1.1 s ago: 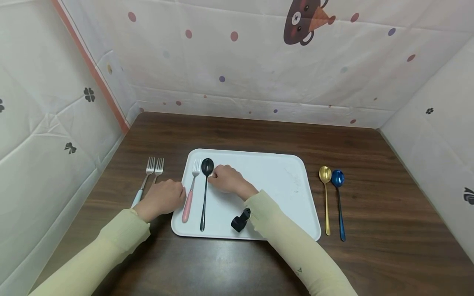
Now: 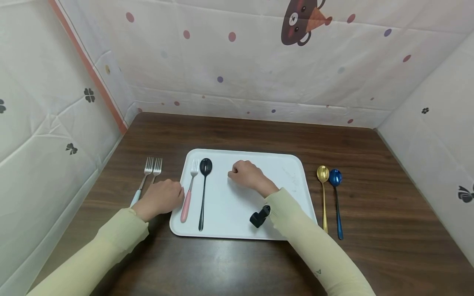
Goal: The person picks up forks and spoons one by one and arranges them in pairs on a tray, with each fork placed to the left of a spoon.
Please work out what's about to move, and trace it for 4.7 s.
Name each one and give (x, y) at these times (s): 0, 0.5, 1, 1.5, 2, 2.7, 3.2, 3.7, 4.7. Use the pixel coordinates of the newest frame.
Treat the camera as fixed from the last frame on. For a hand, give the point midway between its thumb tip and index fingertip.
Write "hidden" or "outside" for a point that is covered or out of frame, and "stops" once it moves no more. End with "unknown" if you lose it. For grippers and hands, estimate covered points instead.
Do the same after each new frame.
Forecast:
left hand: (177, 197) (178, 197) (178, 197) (179, 197) (179, 197) (179, 197) (179, 196) (170, 191) (149, 191)
right hand: (232, 177) (241, 172) (256, 171) (273, 172) (291, 173) (309, 177) (306, 175) stops

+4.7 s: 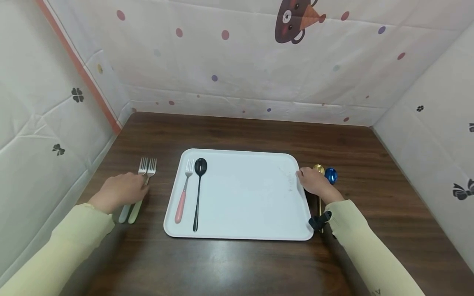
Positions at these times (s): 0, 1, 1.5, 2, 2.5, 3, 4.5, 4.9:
fork with light green handle: (143, 191) (143, 192) (150, 188) (166, 186) (179, 187) (188, 187) (204, 185) (208, 185)
left hand: (142, 193) (141, 196) (147, 193) (162, 191) (176, 191) (185, 191) (201, 189) (205, 190)

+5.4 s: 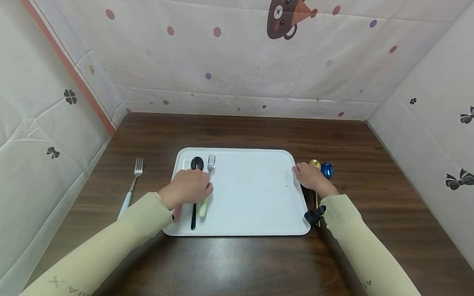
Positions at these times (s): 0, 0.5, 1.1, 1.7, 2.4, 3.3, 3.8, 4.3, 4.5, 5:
fork with light green handle: (207, 186) (212, 187) (218, 188) (223, 189) (229, 190) stops
left hand: (206, 190) (210, 192) (217, 192) (222, 192) (229, 194) (233, 194) stops

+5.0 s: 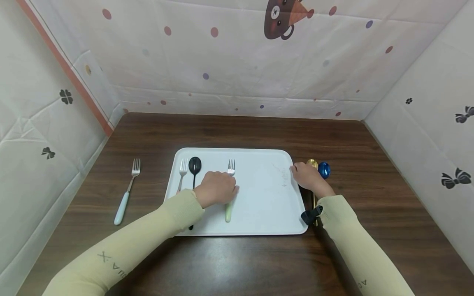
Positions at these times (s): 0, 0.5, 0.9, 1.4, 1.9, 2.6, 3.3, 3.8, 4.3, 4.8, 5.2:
left hand: (234, 192) (228, 190) (220, 187) (208, 183) (193, 180) (172, 182) (167, 184) (169, 188) stops

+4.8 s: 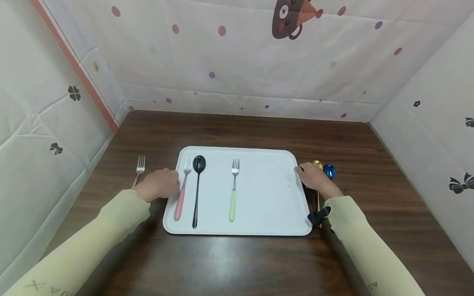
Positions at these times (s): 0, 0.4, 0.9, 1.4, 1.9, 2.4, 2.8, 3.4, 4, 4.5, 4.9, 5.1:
gold spoon: (318, 194) (318, 194) (318, 194) (318, 194) (318, 194) (317, 194) (317, 194) (316, 193) (313, 191) (303, 189) (297, 190) (294, 190)
right hand: (299, 171) (300, 173) (308, 172) (318, 176) (322, 178) (320, 180) (320, 181) (321, 181) (317, 177) (305, 175) (299, 176) (296, 176)

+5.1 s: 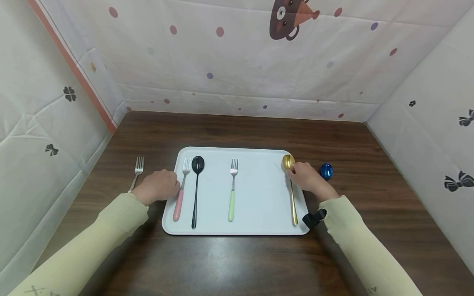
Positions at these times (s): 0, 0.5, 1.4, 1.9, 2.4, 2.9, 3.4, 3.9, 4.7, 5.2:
gold spoon: (292, 189) (284, 189) (272, 189) (263, 189) (257, 190) (253, 191) (249, 193) (246, 193) (242, 192) (241, 192)
right hand: (294, 176) (286, 176) (274, 176) (265, 176) (259, 177) (254, 178) (250, 180) (246, 181) stops

